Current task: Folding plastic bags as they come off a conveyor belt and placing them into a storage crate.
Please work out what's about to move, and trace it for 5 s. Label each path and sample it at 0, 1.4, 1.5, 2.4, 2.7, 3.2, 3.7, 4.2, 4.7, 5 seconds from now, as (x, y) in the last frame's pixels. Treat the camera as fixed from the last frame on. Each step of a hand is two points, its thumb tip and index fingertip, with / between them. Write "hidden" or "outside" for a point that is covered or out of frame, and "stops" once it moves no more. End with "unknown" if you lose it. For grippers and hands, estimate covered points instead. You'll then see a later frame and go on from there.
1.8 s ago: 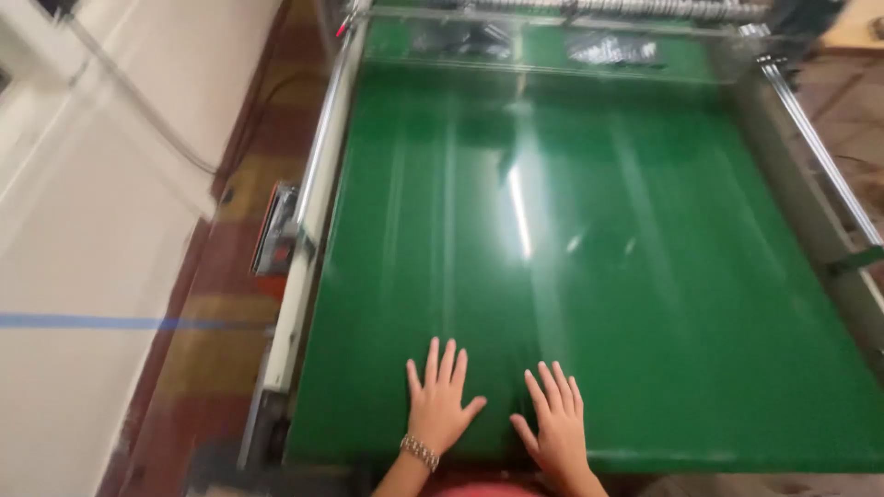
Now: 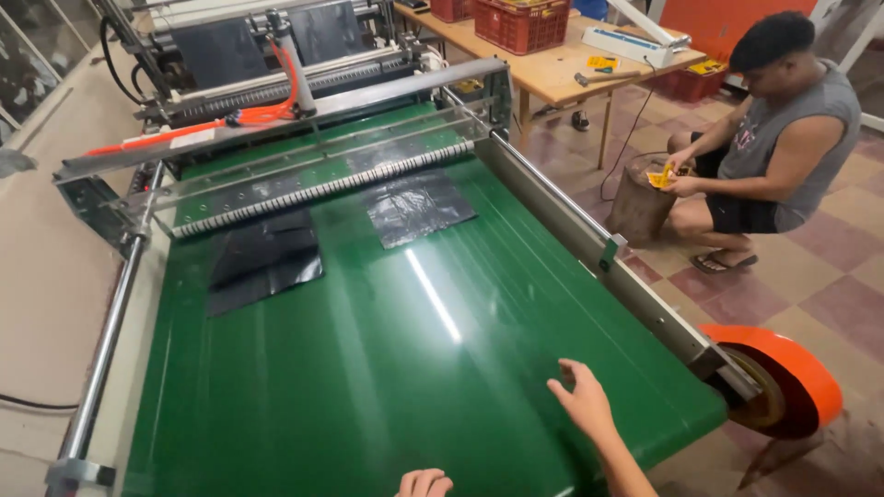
black plastic bag: (417, 206) (506, 358) (502, 365) (488, 356) (487, 350) (493, 369) (494, 364) (492, 355) (513, 371) (524, 362)
left hand: (458, 486)/(453, 487) (509, 486)/(504, 476) (500, 488)/(492, 482) (418, 300)/(402, 288) (460, 318)/(449, 323) (396, 354)/(419, 354) (496, 357)/(477, 332) (459, 393)/(452, 398) (474, 344)/(480, 357) (475, 363)/(457, 349)
right hand: (550, 383)/(561, 362) (613, 384)/(610, 360) (619, 394)/(614, 395) (501, 288)/(500, 254) (497, 284)/(500, 275) (555, 345)/(541, 334) (467, 357)/(467, 324) (485, 392)/(469, 361) (537, 381)/(530, 380) (553, 373)/(555, 374)

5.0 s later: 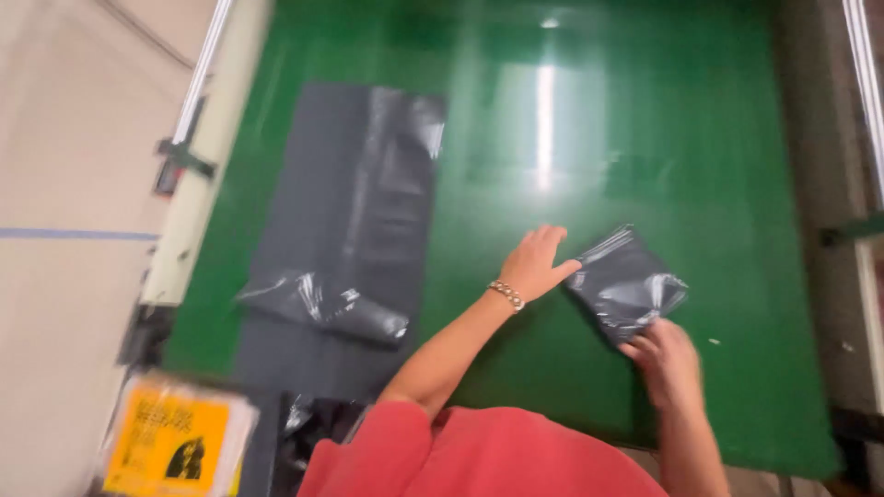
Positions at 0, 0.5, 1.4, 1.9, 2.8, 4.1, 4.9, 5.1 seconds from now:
black plastic bag: (352, 235) (349, 237) (343, 238) (343, 245) (378, 177) (370, 207) (375, 247) (387, 244)
left hand: (575, 267)/(564, 239) (309, 299)/(319, 271) (316, 343)/(299, 298) (341, 350)/(339, 294) (276, 189)/(274, 193) (335, 194)/(316, 153) (299, 210)/(315, 259) (327, 228)/(323, 231)
right hand: (653, 321)/(653, 322) (421, 323)/(426, 291) (367, 419)/(358, 372) (349, 376)/(359, 369) (412, 117)/(432, 85) (337, 203)/(358, 159) (342, 284)/(345, 296) (387, 267)/(386, 260)

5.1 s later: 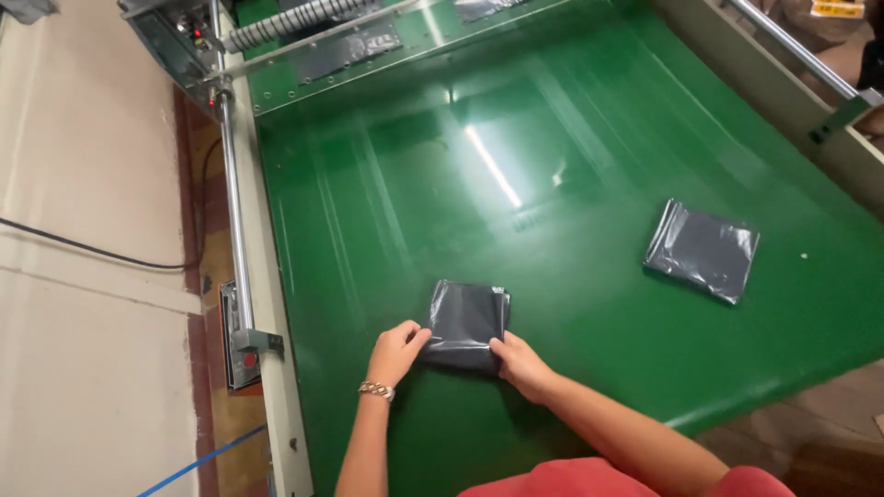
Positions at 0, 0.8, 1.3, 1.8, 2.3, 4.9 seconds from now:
black plastic bag: (702, 250) (702, 250) (717, 248) (710, 251) (845, 401) outside
black plastic bag: (466, 326) (709, 306) (770, 242) (753, 247) outside outside
left hand: (430, 332)/(423, 338) (615, 286)/(594, 283) (676, 232)/(656, 236) (672, 231)/(655, 220) (805, 366)/(806, 351) outside
right hand: (490, 343)/(483, 338) (690, 316)/(719, 280) (738, 259)/(763, 232) (736, 253)/(740, 226) (827, 381)/(823, 360) outside

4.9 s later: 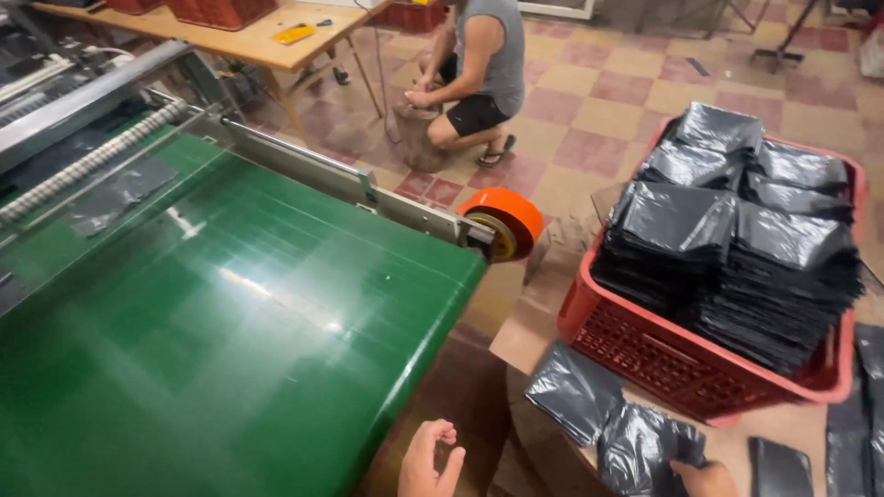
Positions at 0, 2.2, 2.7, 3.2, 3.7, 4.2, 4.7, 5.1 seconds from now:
black plastic bag: (117, 193) (117, 193) (117, 193) (291, 313) (279, 291) (275, 342) (294, 337) (285, 344)
left hand: (457, 448)/(453, 430) outside outside (386, 439)/(352, 406) (342, 396)/(328, 388) (223, 389)/(218, 387) (212, 349)/(203, 353) (226, 367)/(243, 361)
right hand: (670, 464)/(689, 481) (370, 474)/(365, 464) (333, 411)/(325, 382) (396, 312)/(420, 290) (367, 273)/(370, 247) (310, 273)/(311, 285) (293, 277)/(299, 254) (285, 284)/(287, 276)

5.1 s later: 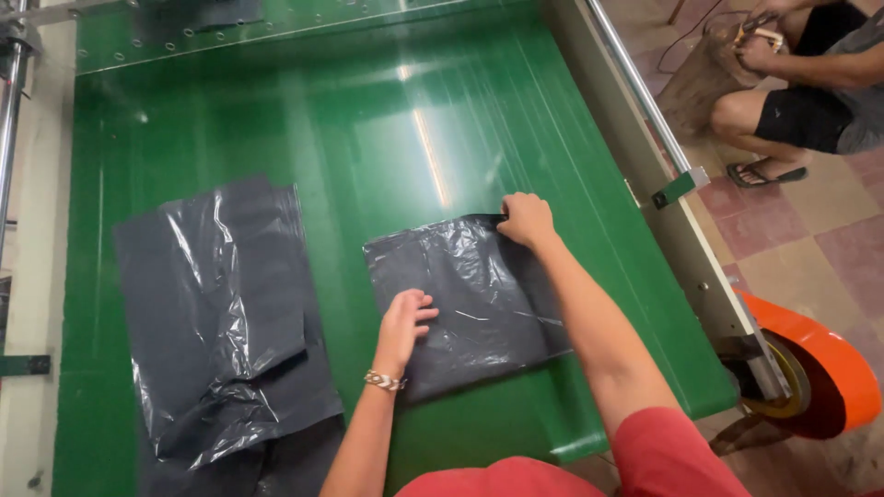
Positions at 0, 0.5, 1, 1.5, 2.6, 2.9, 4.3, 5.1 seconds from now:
black plastic bag: (467, 304) (477, 354) (489, 364) (488, 359) (512, 353) stops
black plastic bag: (228, 331) (228, 331) (228, 331) (228, 331) (218, 384) (210, 398) (175, 420) (172, 434)
left hand: (409, 297)/(422, 293) (371, 325)/(385, 316) (491, 351)/(476, 309) (434, 399)/(427, 397) (298, 453)/(275, 448) (256, 465)/(239, 463) outside/(245, 492) outside/(232, 490)
right hand: (500, 226)/(508, 217) (559, 359)/(549, 353) (452, 348)/(456, 305) (476, 392)/(472, 345) (418, 421)/(422, 407) (326, 436)/(335, 422) (314, 473)/(321, 467) outside/(318, 463)

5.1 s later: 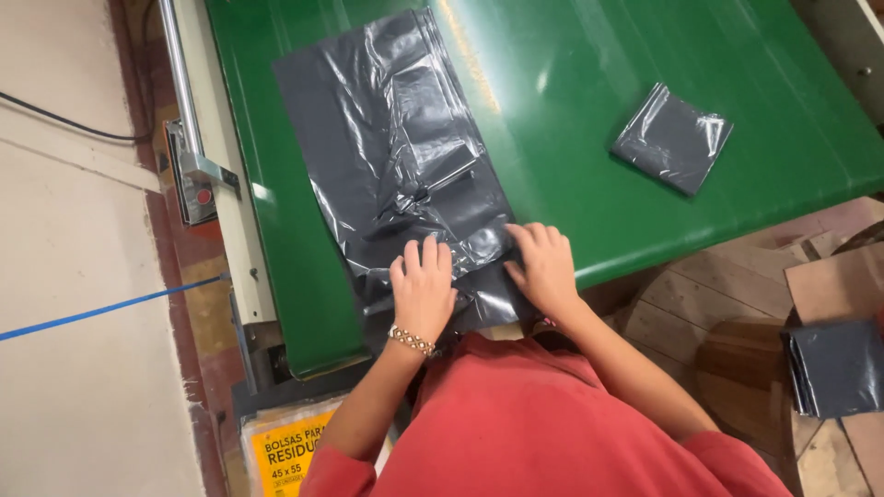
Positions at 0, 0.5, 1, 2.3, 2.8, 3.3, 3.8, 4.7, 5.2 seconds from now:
black plastic bag: (401, 186) (404, 188) (403, 183) (381, 117) (387, 119) (378, 117) (393, 130) (430, 174) (431, 174)
left hand: (449, 293)/(443, 247) (425, 176)/(398, 150) (447, 167)/(411, 127) (302, 139)/(307, 152) (331, 128)/(307, 113) (280, 105)/(330, 113) (401, 132)/(381, 103) (364, 170)/(394, 189) (406, 162)/(384, 169)
right hand: (510, 267)/(509, 229) (514, 288)/(509, 279) (498, 267)/(529, 243) (413, 14)/(392, 55) (416, 55)/(424, 29) (437, 85)/(436, 94) (370, 125)/(369, 86) (450, 207)/(442, 206) (454, 177)/(458, 177)

